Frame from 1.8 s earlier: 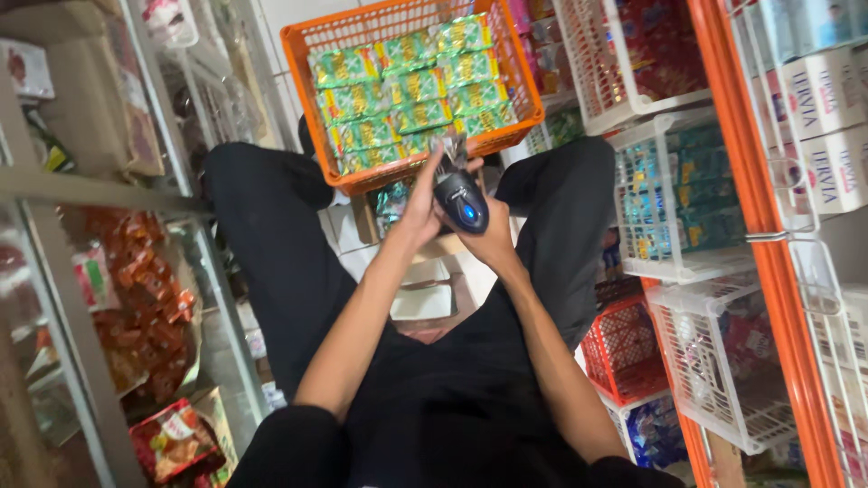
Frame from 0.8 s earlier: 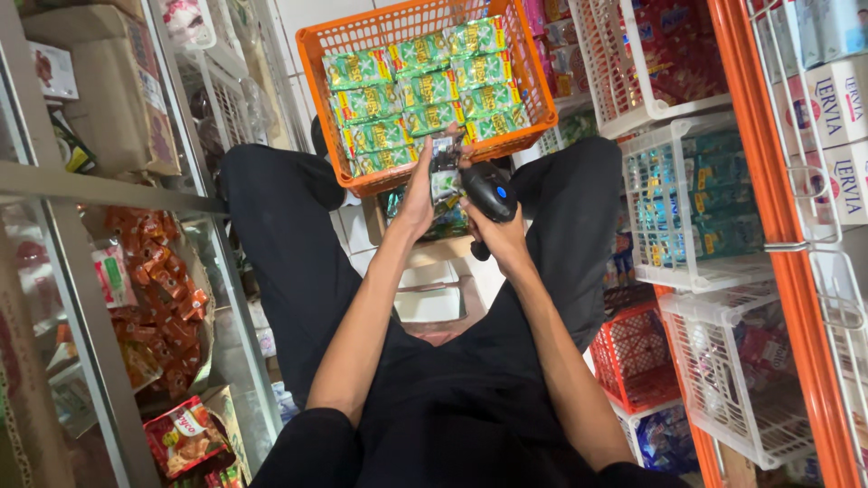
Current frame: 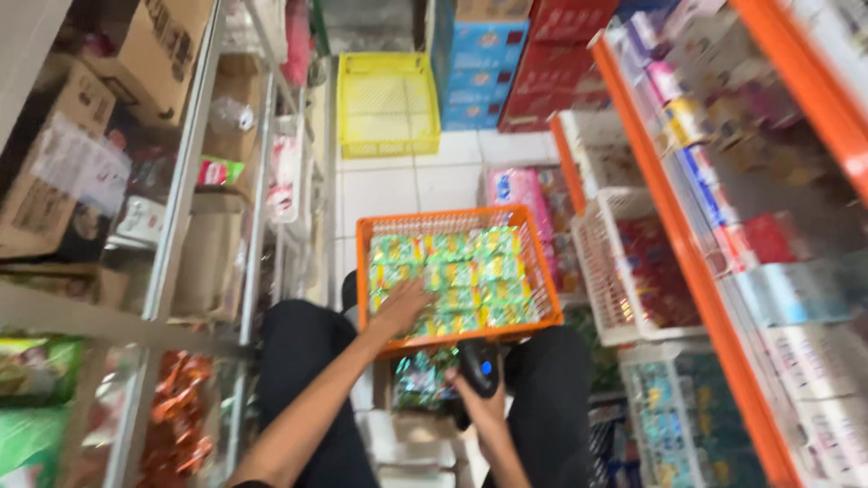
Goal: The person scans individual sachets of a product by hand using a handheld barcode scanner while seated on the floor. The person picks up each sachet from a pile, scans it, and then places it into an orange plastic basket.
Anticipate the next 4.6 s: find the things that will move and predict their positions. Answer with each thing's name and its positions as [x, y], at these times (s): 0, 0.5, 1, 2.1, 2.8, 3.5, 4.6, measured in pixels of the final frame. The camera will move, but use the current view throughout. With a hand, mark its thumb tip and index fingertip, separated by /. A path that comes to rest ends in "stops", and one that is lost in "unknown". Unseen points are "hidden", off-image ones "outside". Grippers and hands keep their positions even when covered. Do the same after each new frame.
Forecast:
black handheld barcode scanner: [476, 370] [473, 367] [515, 364] [537, 395] [512, 364] [473, 362] [490, 372]
green sachet with silver back: hidden hidden hidden [484, 376] [470, 343] [451, 315] [392, 319]
left hand: [426, 309]/[440, 291] [408, 319]/[426, 298] [464, 386]/[466, 375] [476, 380]/[479, 360] [473, 344]/[471, 329] [454, 329]/[443, 303] [407, 336]/[399, 311]
right hand: [451, 374]/[466, 360] [452, 375]/[468, 358] [489, 369]/[502, 361] [534, 379]/[534, 382] [495, 358]/[500, 354] [452, 361]/[455, 367] [477, 367]/[479, 369]

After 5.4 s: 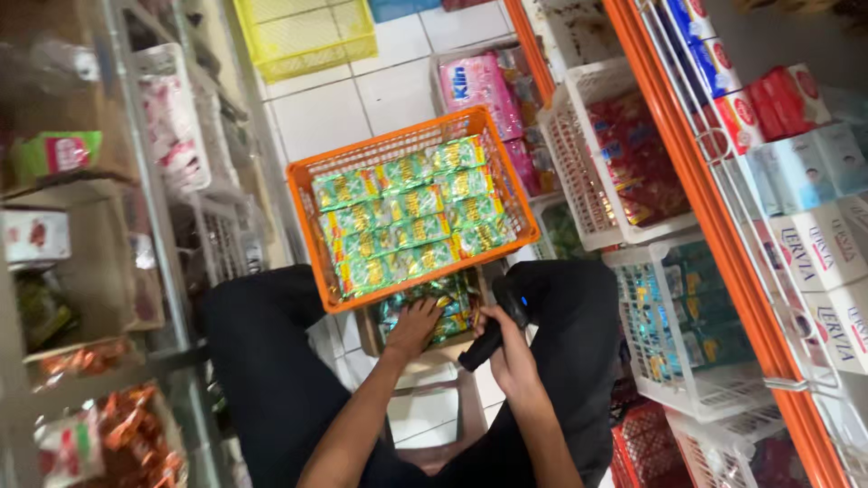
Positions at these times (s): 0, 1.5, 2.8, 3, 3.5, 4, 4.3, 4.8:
black handheld barcode scanner: [502, 314] [459, 366] [440, 349] [446, 339] [458, 329] [462, 332] [472, 302] [474, 322]
green sachet with silver back: hidden [368, 307] [375, 299] [398, 302] [424, 273] [392, 198] [402, 216] [402, 219]
left hand: [439, 336]/[444, 310] [358, 251]/[387, 290] [361, 247]/[390, 285] [374, 260]/[407, 300] [445, 282]/[424, 255] [421, 229]/[419, 183] [431, 243]/[431, 215] [435, 308]/[432, 305]
right hand: [488, 313]/[489, 317] [444, 363]/[449, 379] [414, 367]/[423, 363] [414, 361]/[430, 329] [454, 324]/[435, 301] [470, 303]/[463, 316] [469, 295]/[460, 310] [479, 307]/[471, 320]

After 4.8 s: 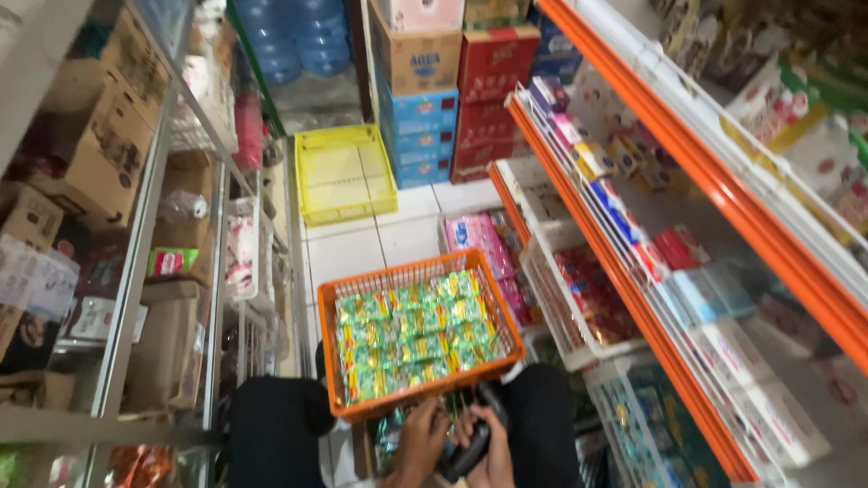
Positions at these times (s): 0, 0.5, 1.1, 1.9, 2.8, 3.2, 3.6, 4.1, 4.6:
black handheld barcode scanner: [477, 427] [480, 444] [470, 449] [473, 420] [452, 436] [447, 439] [446, 436] stops
green sachet with silver back: hidden hidden hidden [438, 409] [387, 372] [392, 374] [396, 375] [401, 370] [404, 366]
left hand: [443, 415]/[440, 413] [456, 487]/[456, 458] [464, 468]/[470, 453] [445, 420]/[449, 390] [355, 360]/[403, 344] [359, 361]/[411, 347] [366, 359]/[415, 347] [371, 354]/[420, 346] [372, 351]/[422, 345]
right hand: [482, 413]/[475, 425] [478, 423]/[479, 439] [468, 429]/[469, 442] [451, 424]/[466, 414] [430, 450]/[437, 453] [424, 452]/[433, 451] [425, 451]/[433, 446] [428, 445]/[441, 434] [429, 443]/[448, 420]

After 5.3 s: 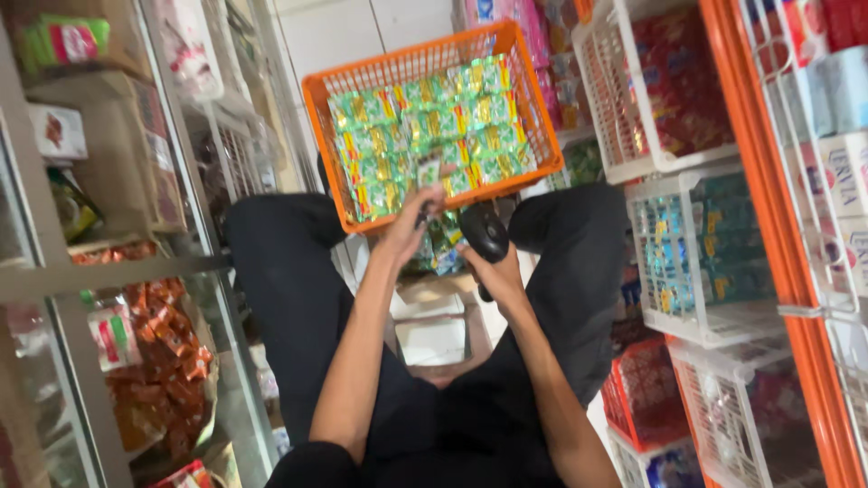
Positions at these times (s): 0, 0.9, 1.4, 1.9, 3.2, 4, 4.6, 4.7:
green sachet with silver back: [429, 187] [475, 108] [468, 101] stops
green sachet with silver back: hidden hidden hidden hidden [428, 247] [439, 227] [429, 236] [424, 244]
left hand: [436, 192]/[450, 177] [492, 145]/[500, 116] [462, 266]/[452, 250] [418, 260]/[396, 252] [438, 248]/[426, 246] [440, 203]/[442, 197] [415, 217]/[408, 216] [404, 226]/[400, 225]
right hand: [459, 249]/[468, 247] [446, 224]/[465, 213] [479, 235]/[493, 232] [466, 243]/[468, 250] [462, 241]/[462, 245] [472, 224]/[475, 228] [448, 244]/[479, 219] [443, 255]/[473, 239]

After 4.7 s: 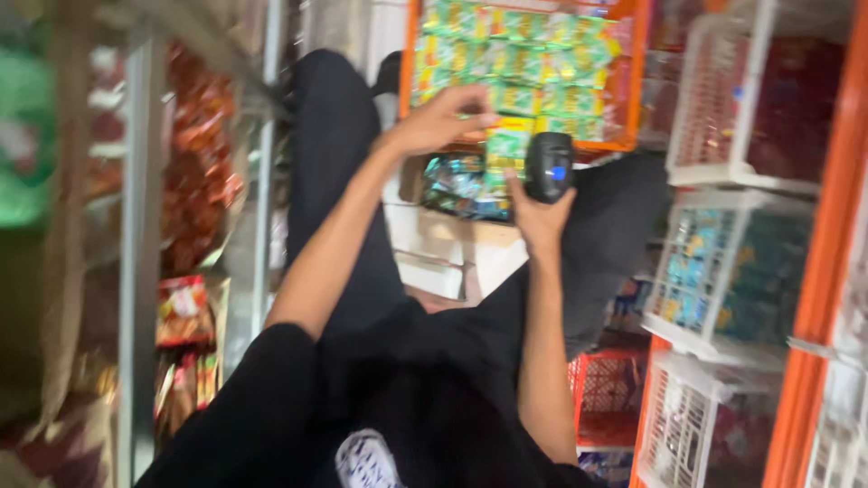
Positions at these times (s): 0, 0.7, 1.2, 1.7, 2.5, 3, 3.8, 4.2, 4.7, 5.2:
black handheld barcode scanner: [549, 168] [527, 163] [513, 172] [556, 167] [578, 163] [570, 173] [570, 164] [537, 156] [527, 155] [552, 163]
green sachet with silver back: [507, 149] [472, 64] [478, 71] [527, 124] [490, 61] [512, 74] [525, 66] stops
left hand: [492, 123]/[487, 121] [431, 1]/[516, 9] [483, 34]/[528, 17] [527, 95]/[517, 115] [507, 88]/[495, 52] [517, 110]/[505, 105] [495, 189]/[508, 169] [466, 193]/[492, 167] [454, 191]/[469, 180] [456, 183]/[467, 175]
right hand: [509, 175]/[542, 173] [494, 159]/[501, 172] [482, 175]/[489, 181] [524, 164]/[540, 165] [556, 150]/[557, 159] [546, 168]/[541, 178] [547, 162]/[552, 169] [512, 155]/[519, 159] [503, 157]/[512, 158] [526, 165]/[527, 170]

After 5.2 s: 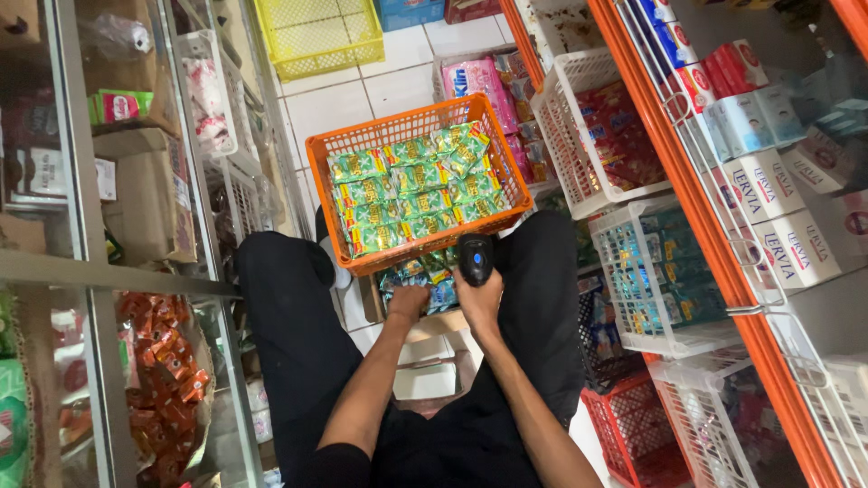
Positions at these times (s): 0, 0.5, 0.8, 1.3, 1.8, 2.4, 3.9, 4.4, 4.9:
black handheld barcode scanner: [475, 259] [496, 254] [484, 258] [492, 258] [487, 245] [455, 121] [437, 138] [465, 121] [465, 121]
green sachet with silver back: hidden hidden hidden hidden [456, 246] [423, 126] [378, 94] [372, 146] [374, 157]
left hand: [420, 303]/[427, 292] [427, 293]/[435, 274] [450, 266]/[457, 252] [439, 305]/[434, 296] [459, 227]/[462, 212] [415, 135]/[406, 103] [370, 99]/[377, 96] [358, 143]/[372, 140] [359, 171]/[369, 162]
right hand: [456, 269]/[459, 272] [477, 264]/[481, 266] [464, 267]/[475, 266] [471, 264]/[475, 266] [463, 255]/[470, 252] [429, 141]/[446, 136] [421, 155]/[426, 153] [446, 135]/[453, 135] [447, 136]/[454, 140]

